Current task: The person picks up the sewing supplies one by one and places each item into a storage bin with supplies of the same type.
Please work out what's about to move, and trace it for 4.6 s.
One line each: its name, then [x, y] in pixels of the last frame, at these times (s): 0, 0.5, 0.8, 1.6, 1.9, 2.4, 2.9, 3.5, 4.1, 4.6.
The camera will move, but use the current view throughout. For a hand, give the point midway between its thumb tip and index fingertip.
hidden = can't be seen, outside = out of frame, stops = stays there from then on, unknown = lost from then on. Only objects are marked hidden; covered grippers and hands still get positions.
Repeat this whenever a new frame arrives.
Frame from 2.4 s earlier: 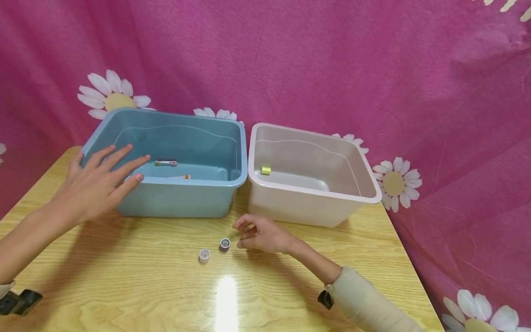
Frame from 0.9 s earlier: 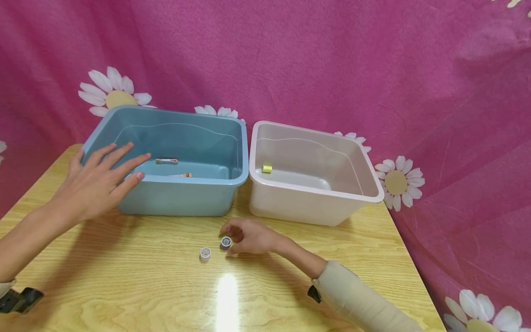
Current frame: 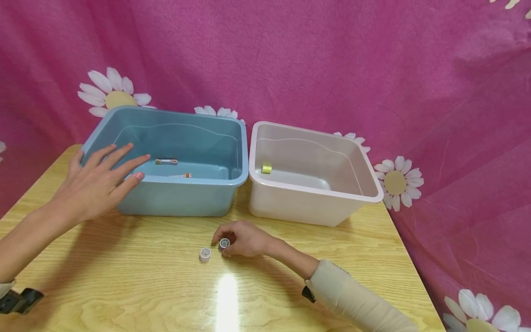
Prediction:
purple thread spool: [224, 244] [225, 244] [226, 243] [230, 239] [234, 234] [242, 222] [251, 211] [256, 207] [271, 190] [283, 181]
right hand: [224, 245] [226, 246] [227, 245] [233, 240] [236, 235] [243, 223] [253, 212] [260, 207] [274, 191] [284, 183]

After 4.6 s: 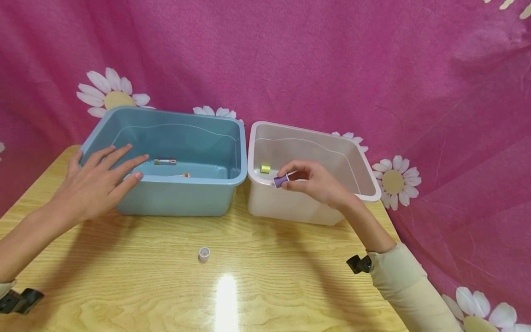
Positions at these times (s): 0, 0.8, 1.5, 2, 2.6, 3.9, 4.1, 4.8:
purple thread spool: [281, 181] [295, 171] [300, 163] [302, 161] [305, 162] [300, 167] stops
right hand: [283, 182] [296, 173] [303, 163] [306, 162] [308, 162] [302, 166] stops

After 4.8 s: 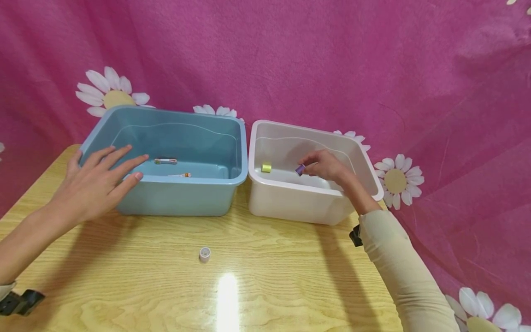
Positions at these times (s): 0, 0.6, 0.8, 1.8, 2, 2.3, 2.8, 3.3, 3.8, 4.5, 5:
right hand: [303, 168] [303, 168] [304, 166] [292, 159] [282, 167] [266, 187] [254, 209] [238, 226] [233, 233] [226, 239] [223, 242]

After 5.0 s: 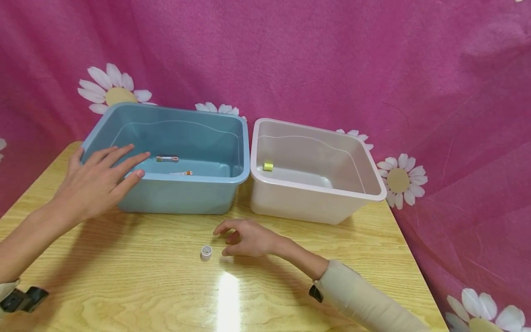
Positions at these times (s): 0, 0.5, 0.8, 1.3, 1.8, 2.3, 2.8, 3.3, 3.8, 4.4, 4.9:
white thread spool: [206, 253] [206, 253] [206, 253] [206, 253] [208, 253] [211, 250] [213, 244] [216, 238] [221, 233] [232, 215] [256, 194]
right hand: [224, 241] [218, 244] [213, 246] [208, 251] [210, 254] [213, 249] [217, 243] [221, 236] [227, 231] [237, 215] [262, 194]

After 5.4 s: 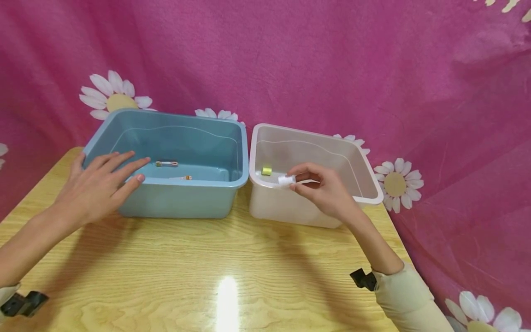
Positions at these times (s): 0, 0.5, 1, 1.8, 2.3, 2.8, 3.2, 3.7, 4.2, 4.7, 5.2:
white thread spool: [287, 181] [312, 174] [320, 169] [325, 167] [324, 168] [321, 170] [318, 171] [317, 173] hidden hidden hidden
right hand: [292, 182] [314, 176] [324, 170] [328, 166] [327, 168] [323, 168] [322, 169] [321, 168] [323, 166] [324, 161] unknown

